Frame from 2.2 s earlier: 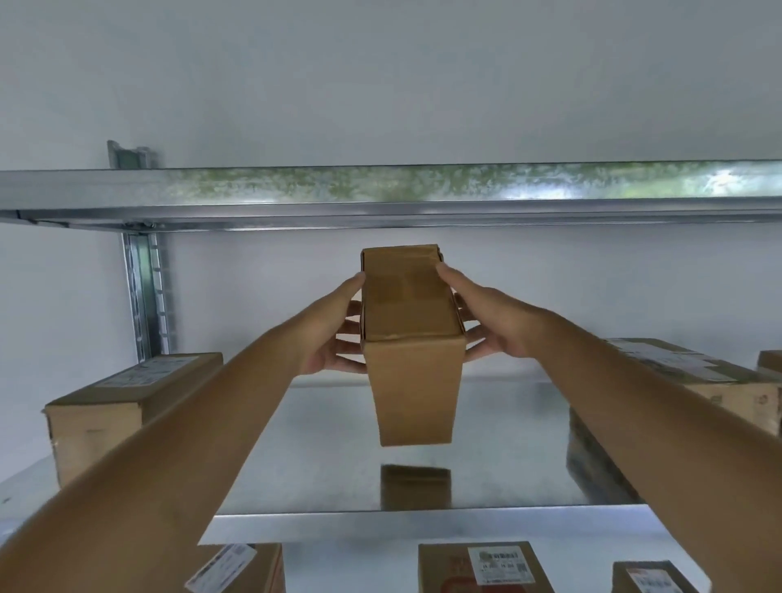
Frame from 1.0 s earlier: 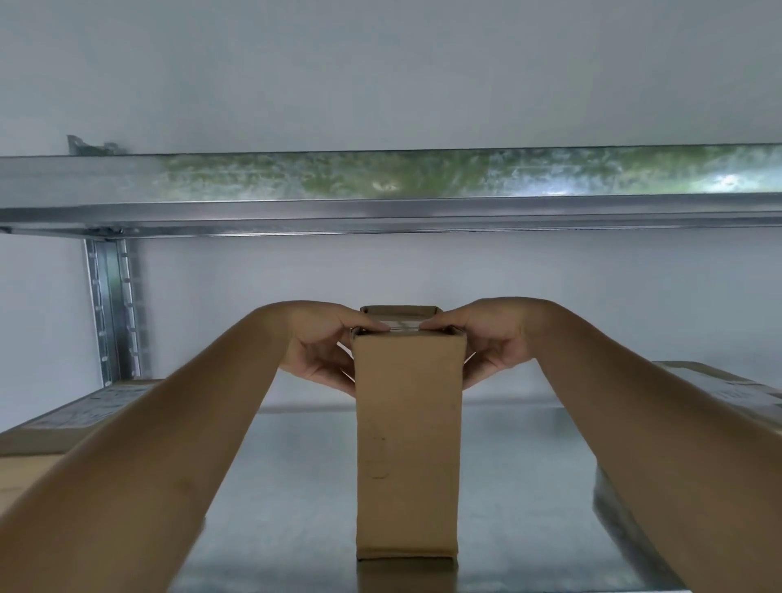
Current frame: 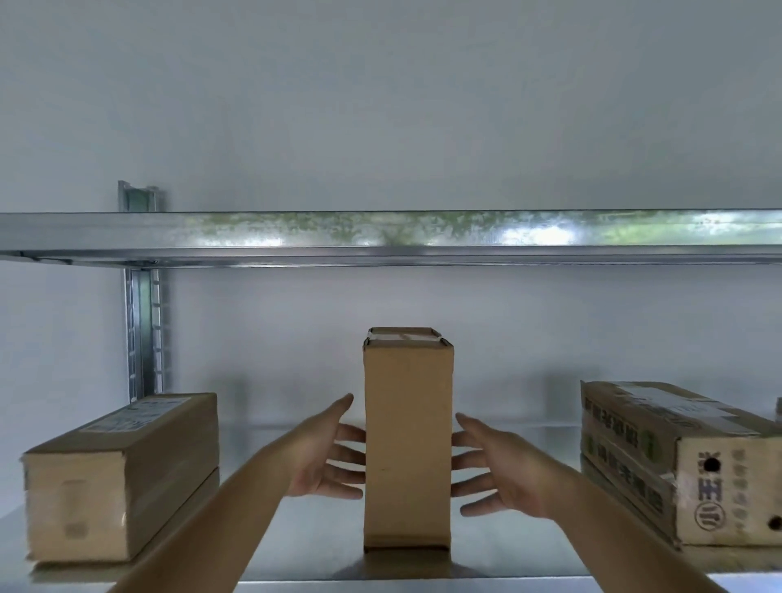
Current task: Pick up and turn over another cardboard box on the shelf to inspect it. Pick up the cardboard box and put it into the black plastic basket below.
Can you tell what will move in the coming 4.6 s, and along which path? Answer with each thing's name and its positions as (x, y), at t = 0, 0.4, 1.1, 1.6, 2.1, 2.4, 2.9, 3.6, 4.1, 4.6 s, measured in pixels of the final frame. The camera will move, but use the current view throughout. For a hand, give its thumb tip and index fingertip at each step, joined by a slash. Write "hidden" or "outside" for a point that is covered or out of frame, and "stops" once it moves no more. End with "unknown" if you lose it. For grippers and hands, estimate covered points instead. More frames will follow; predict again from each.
plain brown cardboard box with shipping label: (408, 438) (414, 411) (414, 404) (405, 414) (417, 491) (419, 483) (409, 475) (406, 471) (479, 473) (479, 473)
left hand: (353, 397)/(369, 445) (366, 388)/(390, 430) (358, 388)/(400, 449) (334, 415)/(339, 418) (325, 429)/(365, 467) (339, 432)/(376, 454) (341, 442)/(376, 461) (329, 437)/(356, 460) (487, 388)/(454, 383) (607, 393)/(567, 381)
right hand: (455, 416)/(443, 447) (454, 373)/(446, 403) (496, 389)/(491, 401) (485, 396)/(481, 414) (469, 410)/(442, 433) (481, 431)/(442, 449) (471, 440)/(442, 460) (478, 436)/(474, 469) (636, 395)/(626, 390) (777, 398)/outside

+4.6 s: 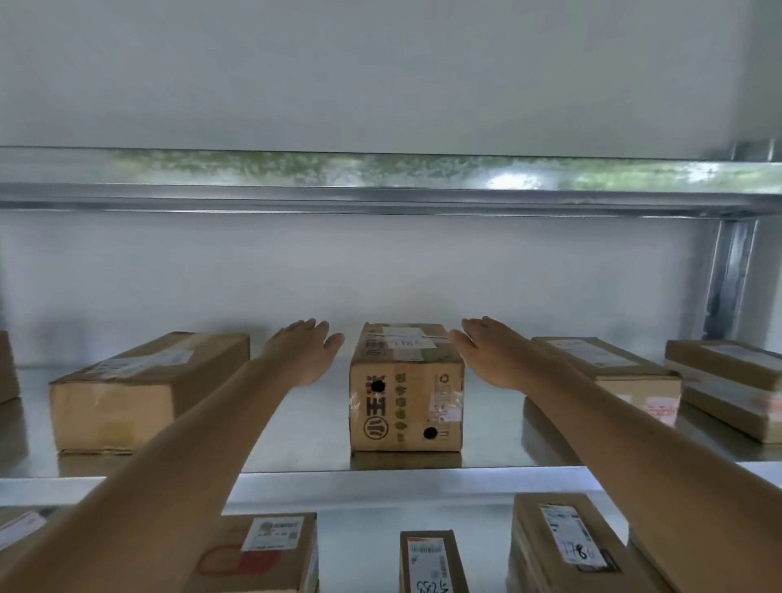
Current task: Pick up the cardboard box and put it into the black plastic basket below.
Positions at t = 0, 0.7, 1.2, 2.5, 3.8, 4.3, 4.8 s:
corn-printed cardboard box with holes: (407, 388) (404, 376) (412, 351) (411, 354) (412, 373) (412, 370) (405, 353)
left hand: (327, 328)/(317, 319) (350, 360)/(370, 375) (360, 405)/(367, 374) (359, 402)/(363, 374) (354, 388)/(366, 371) (363, 394)/(365, 370) (353, 398)/(365, 382)
right hand: (459, 331)/(470, 346) (458, 364)/(432, 385) (459, 381)/(446, 378) (463, 387)/(446, 374) (455, 379)/(434, 380) (454, 376)/(434, 375) (455, 382)/(445, 378)

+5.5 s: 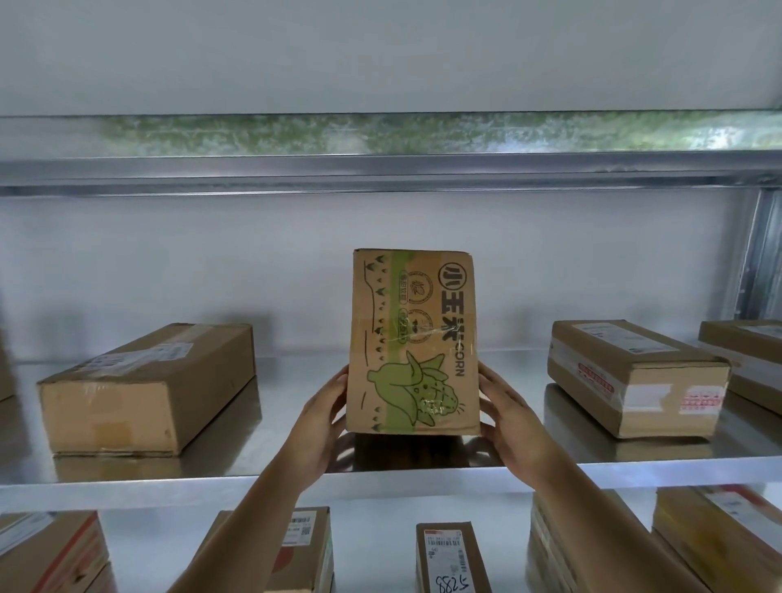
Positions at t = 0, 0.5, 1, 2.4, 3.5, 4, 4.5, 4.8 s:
corn-printed cardboard box with holes: (413, 342) (413, 345) (414, 345) (420, 349) (427, 338) (424, 338) (420, 330) (418, 327)
left hand: (349, 375)/(368, 368) (346, 381)/(369, 371) (362, 386)/(376, 378) (358, 381)/(374, 374) (370, 387)/(374, 367) (376, 372)/(381, 373) (358, 381)/(364, 373) (342, 357)/(374, 363)
right hand: (478, 374)/(462, 360) (477, 375)/(460, 363) (478, 380)/(462, 365) (475, 374)/(458, 358) (459, 371)/(444, 363) (463, 367)/(446, 352) (460, 370)/(443, 358) (464, 365)/(443, 365)

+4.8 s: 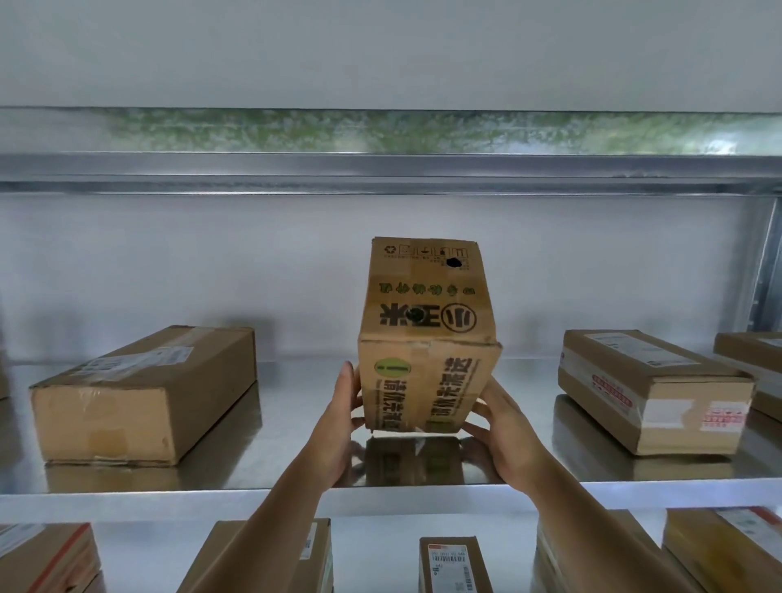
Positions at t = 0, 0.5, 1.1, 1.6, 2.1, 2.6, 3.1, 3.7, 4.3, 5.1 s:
corn-printed cardboard box with holes: (428, 335) (429, 350) (426, 333) (449, 388) (432, 395) (428, 391) (425, 386) (435, 375) outside hidden
left hand: (349, 365)/(381, 371) (409, 387)/(399, 361) (386, 351)/(404, 376) (377, 394)/(388, 400) (369, 351)/(380, 389) (393, 345)/(383, 374) (392, 345)/(382, 370) (387, 332)/(410, 350) outside unknown
right hand: (475, 375)/(453, 374) (477, 365)/(456, 375) (482, 335)/(476, 327) (482, 346)/(501, 330) (470, 347)/(468, 359) (462, 351)/(462, 368) (452, 349)/(457, 368) (481, 340)/(464, 353) outside unknown

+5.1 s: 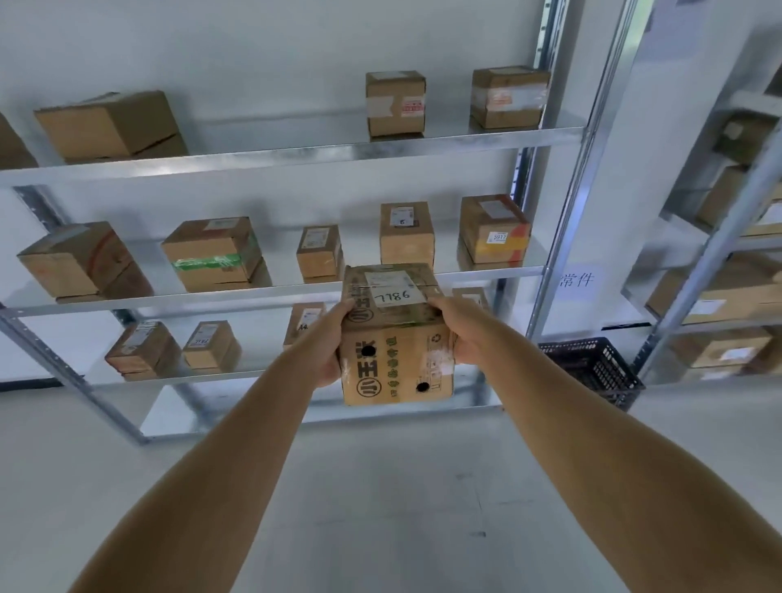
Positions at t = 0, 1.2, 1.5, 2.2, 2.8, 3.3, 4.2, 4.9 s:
corn-printed cardboard box with holes: (396, 335) (690, 278) (678, 260) (611, 308) (567, 349) (553, 369) (547, 379) (544, 376)
left hand: (356, 303)/(372, 312) (650, 261)/(661, 272) (646, 246)/(657, 255) (597, 296)/(604, 304) (556, 344)/(560, 348) (543, 371)/(547, 372) (539, 379)/(536, 378) (536, 377)/(533, 374)
right hand: (430, 305)/(421, 315) (710, 267)/(702, 271) (692, 251)/(690, 255) (630, 293)/(621, 297) (584, 342)/(575, 341) (570, 368)/(563, 364) (559, 382)/(556, 377) (556, 378)/(552, 375)

